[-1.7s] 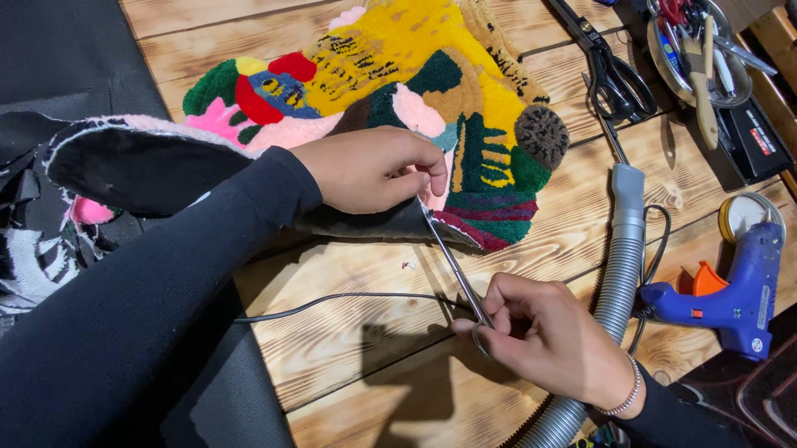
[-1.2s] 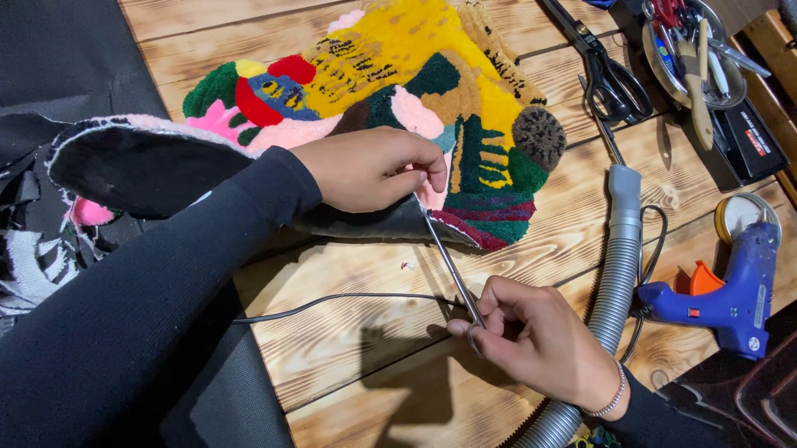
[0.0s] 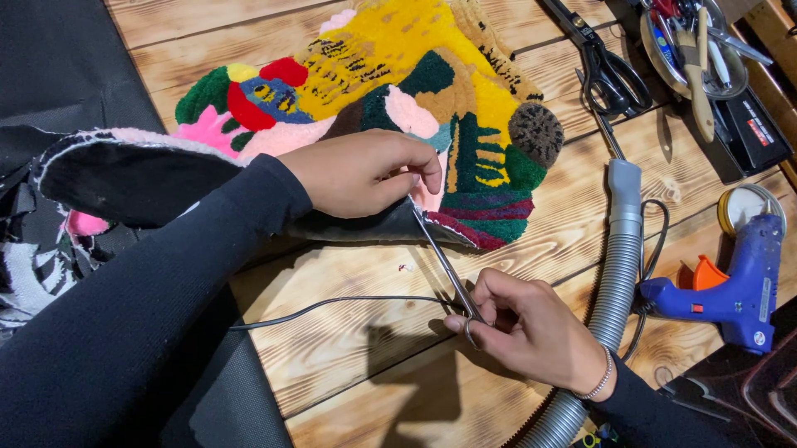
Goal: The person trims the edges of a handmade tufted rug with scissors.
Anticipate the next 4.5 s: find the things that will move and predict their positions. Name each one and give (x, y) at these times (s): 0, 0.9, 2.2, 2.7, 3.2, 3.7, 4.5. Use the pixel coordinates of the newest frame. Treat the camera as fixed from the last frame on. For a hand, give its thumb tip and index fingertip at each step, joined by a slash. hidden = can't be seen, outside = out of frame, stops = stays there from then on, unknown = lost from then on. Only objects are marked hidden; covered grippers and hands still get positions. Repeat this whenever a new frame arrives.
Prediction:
colorful tufted rug: (366, 117) (370, 119) (374, 109) (374, 102) (380, 132) (359, 157) (365, 150)
slim silver scissors: (446, 264) (446, 262) (474, 139) (489, 108) (485, 173) (466, 177) (464, 197)
left hand: (418, 186)/(426, 192) (423, 188)/(431, 193) (418, 160)/(443, 134) (424, 163)/(422, 157) (385, 268)/(389, 216) (354, 285)/(376, 244) (362, 286)/(367, 242)
right hand: (454, 325)/(490, 319) (456, 321)/(499, 318) (458, 207)/(471, 192) (458, 178)/(462, 173) (483, 223)/(479, 222) (471, 227)/(468, 227) (500, 245)/(490, 227)

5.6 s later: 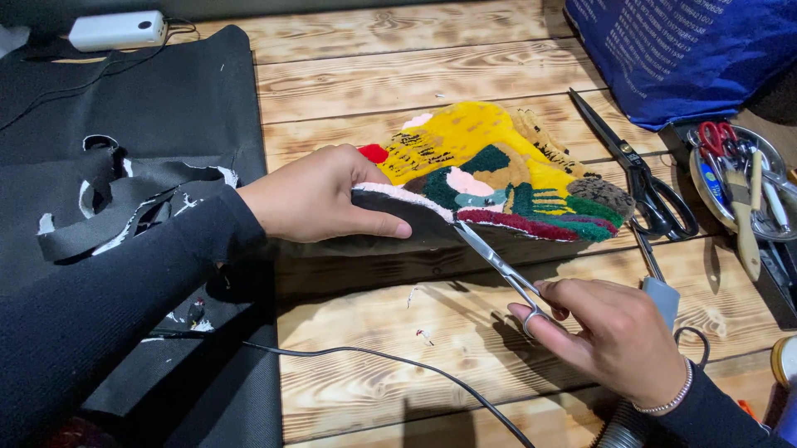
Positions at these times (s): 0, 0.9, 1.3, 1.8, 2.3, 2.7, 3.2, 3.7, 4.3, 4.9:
slim silver scissors: (501, 266) (488, 269) (487, 271) (486, 264) (486, 258) (479, 256) (473, 258) (473, 262) (478, 263) (481, 261)
left hand: (401, 237)/(379, 226) (416, 254)/(441, 224) (413, 260)/(435, 232) (407, 258)/(428, 228) (402, 251)/(422, 220) (403, 253)/(423, 221) (399, 255)/(420, 227) stops
right hand: (525, 319)/(543, 298) (521, 314)/(546, 301) (522, 309)/(549, 297) (528, 301)/(547, 288) (530, 293)/(539, 274) (518, 295)/(536, 280) (507, 295)/(525, 283) (515, 301)/(539, 290) (516, 299)/(548, 292) (541, 295)/(540, 276)

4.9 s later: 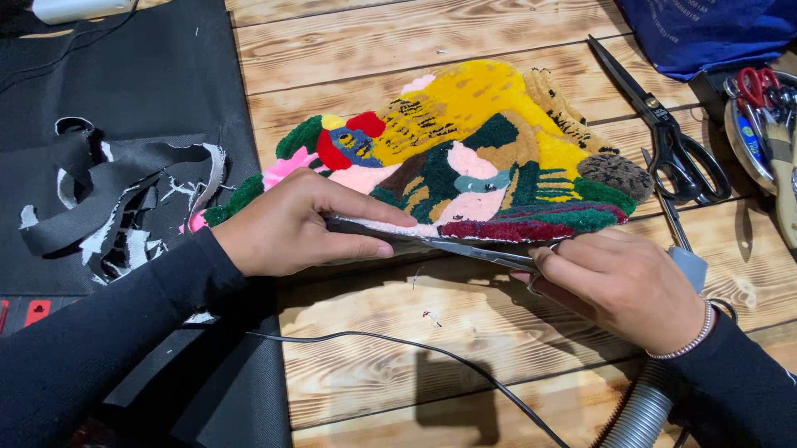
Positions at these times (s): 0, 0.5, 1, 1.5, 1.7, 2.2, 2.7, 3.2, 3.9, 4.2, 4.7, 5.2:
slim silver scissors: (481, 254) (482, 250) (478, 252) (473, 251) (471, 253) (466, 253) (468, 247) (465, 247) (466, 241) (461, 246) (455, 243) (455, 242)
right hand: (548, 290)/(547, 269) (551, 274)/(549, 265) (542, 287)/(546, 267) (515, 287)/(542, 280) (513, 294)/(545, 279) (505, 295)/(535, 283) (503, 285)/(535, 274) (497, 284)/(535, 274) (502, 279)/(528, 272) (492, 292)/(532, 277) (485, 290)/(528, 277) (484, 289)/(529, 278)

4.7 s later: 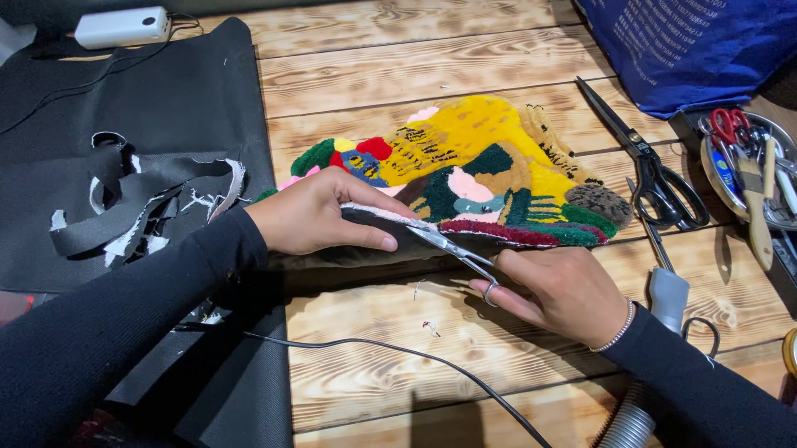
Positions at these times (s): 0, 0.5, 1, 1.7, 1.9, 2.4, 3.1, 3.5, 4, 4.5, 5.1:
slim silver scissors: (455, 250) (454, 250) (447, 252) (446, 254) (447, 254) (447, 263) (454, 263) (451, 262) (451, 265) (452, 265) (479, 259)
left hand: (390, 249)/(415, 222) (390, 248)/(415, 221) (393, 255)/(418, 231) (395, 259)/(419, 235) (394, 258)/(419, 235) (393, 260)/(423, 235) (394, 267)/(423, 241) stops
right hand: (481, 294)/(520, 283) (480, 293)/(521, 283) (469, 301)/(510, 283) (465, 304)/(511, 289) (466, 301)/(510, 290) (473, 313)/(513, 292) (486, 310)/(519, 289) (481, 307)/(514, 286) (483, 311)/(509, 283) (489, 310)/(512, 286) (511, 309)/(545, 283)

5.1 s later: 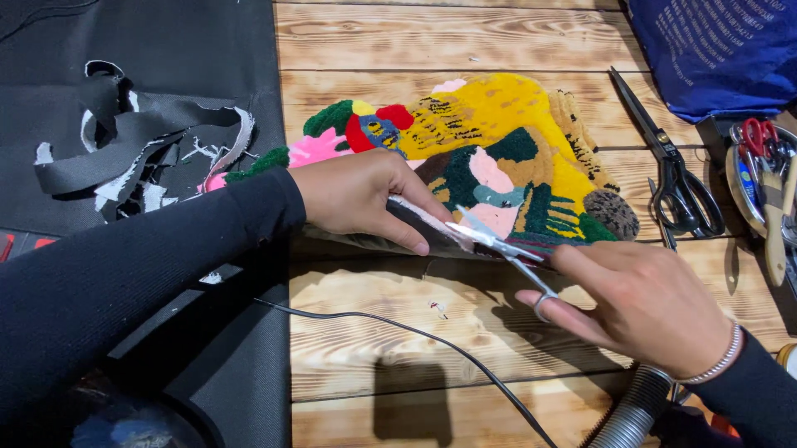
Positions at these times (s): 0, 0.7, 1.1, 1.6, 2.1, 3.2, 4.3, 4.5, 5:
right hand: (534, 304)/(572, 281) (561, 313)/(592, 293) (555, 311)/(583, 292) (553, 307)/(575, 288) (554, 310)/(575, 287) (554, 316)/(570, 287) (548, 312)/(556, 282) (545, 308)/(557, 281) (544, 305)/(557, 283)

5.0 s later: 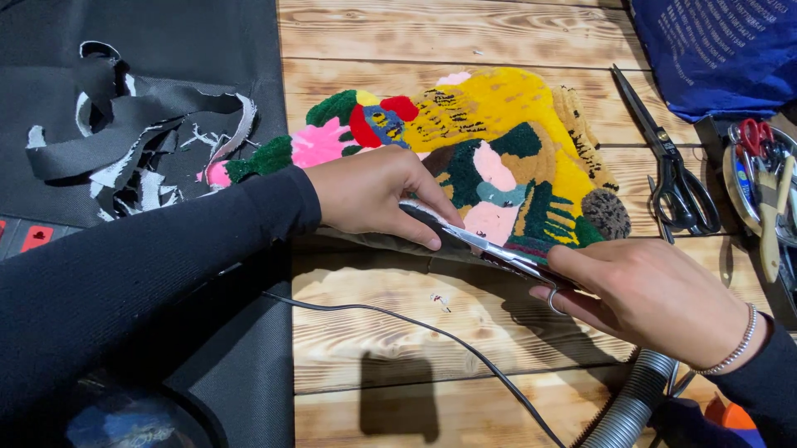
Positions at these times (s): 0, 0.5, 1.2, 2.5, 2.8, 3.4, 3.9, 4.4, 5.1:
left hand: (434, 250)/(460, 228) (434, 248)/(457, 227) (434, 247)/(457, 227) (424, 251)/(464, 221) (410, 233)/(444, 202) (413, 234)/(452, 212) (410, 233)/(445, 215) stops
right hand: (546, 302)/(560, 280) (548, 307)/(564, 280) (535, 300)/(554, 275) (524, 298)/(548, 271) (534, 300)/(559, 280) (524, 311)/(547, 282) (527, 307)/(546, 281) (533, 307)/(543, 281) (534, 308)/(548, 278)

